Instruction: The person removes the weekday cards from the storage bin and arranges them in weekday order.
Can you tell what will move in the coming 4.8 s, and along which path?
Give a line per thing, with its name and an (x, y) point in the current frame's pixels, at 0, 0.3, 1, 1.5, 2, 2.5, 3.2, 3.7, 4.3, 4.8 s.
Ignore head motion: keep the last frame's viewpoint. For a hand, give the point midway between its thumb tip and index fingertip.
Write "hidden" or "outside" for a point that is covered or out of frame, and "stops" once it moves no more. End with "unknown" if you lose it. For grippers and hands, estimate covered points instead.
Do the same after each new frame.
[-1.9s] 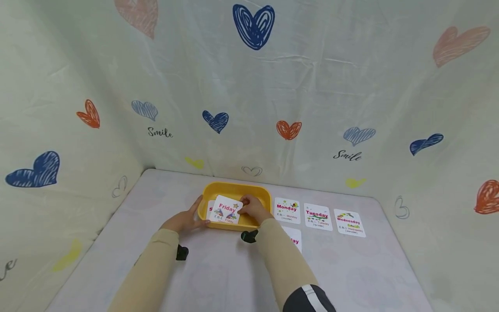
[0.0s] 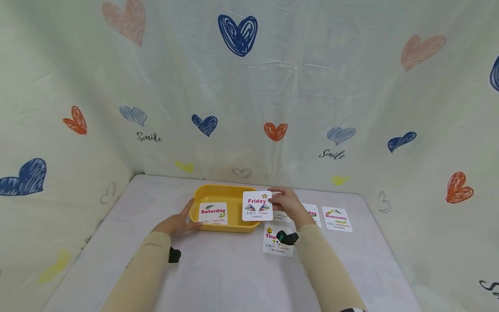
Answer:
Friday card: (257, 205) (269, 206) (294, 225) (304, 233) (311, 239) (312, 244) stops
right hand: (267, 196) (280, 196) (306, 216) (318, 225) (323, 232) (324, 236) (321, 241) (322, 239) (297, 224) (265, 219)

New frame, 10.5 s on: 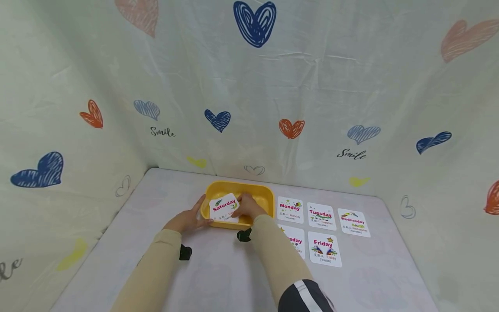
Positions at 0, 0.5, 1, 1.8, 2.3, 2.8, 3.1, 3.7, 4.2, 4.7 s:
Saturday card: (224, 207) (224, 206) (230, 206) (241, 201) (261, 202) (283, 208) (296, 214) (325, 224) (344, 240) (361, 248)
right hand: (231, 211) (235, 209) (238, 207) (252, 206) (273, 209) (296, 217) (310, 224) (340, 237) (360, 253) (376, 263)

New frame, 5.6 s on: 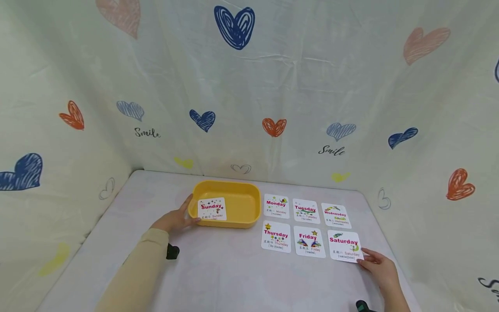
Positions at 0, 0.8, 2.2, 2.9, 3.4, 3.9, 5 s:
right hand: (362, 259) (360, 260) (359, 262) (356, 250) (320, 236) (291, 228) (240, 211)

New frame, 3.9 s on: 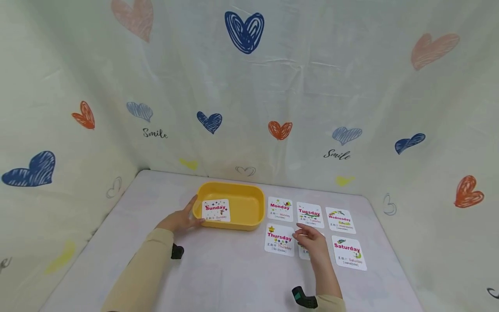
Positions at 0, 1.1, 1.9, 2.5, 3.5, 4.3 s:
right hand: (295, 231) (245, 213) (227, 206) (223, 206) (219, 211) (221, 210)

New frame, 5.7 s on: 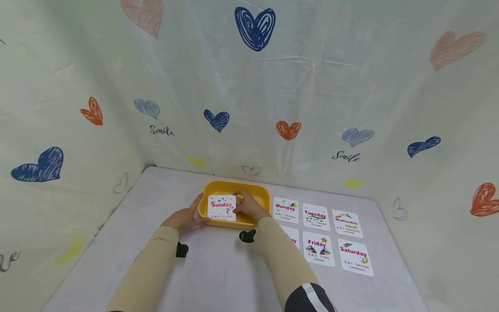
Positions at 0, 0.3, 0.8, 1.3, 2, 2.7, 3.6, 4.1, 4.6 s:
Sunday card: (221, 208) (222, 206) (229, 202) (238, 203) (257, 216) (275, 240) (283, 261) (286, 267) (284, 274)
right hand: (230, 204) (230, 201) (238, 197) (248, 197) (268, 210) (288, 236) (298, 258) (300, 266) (297, 271)

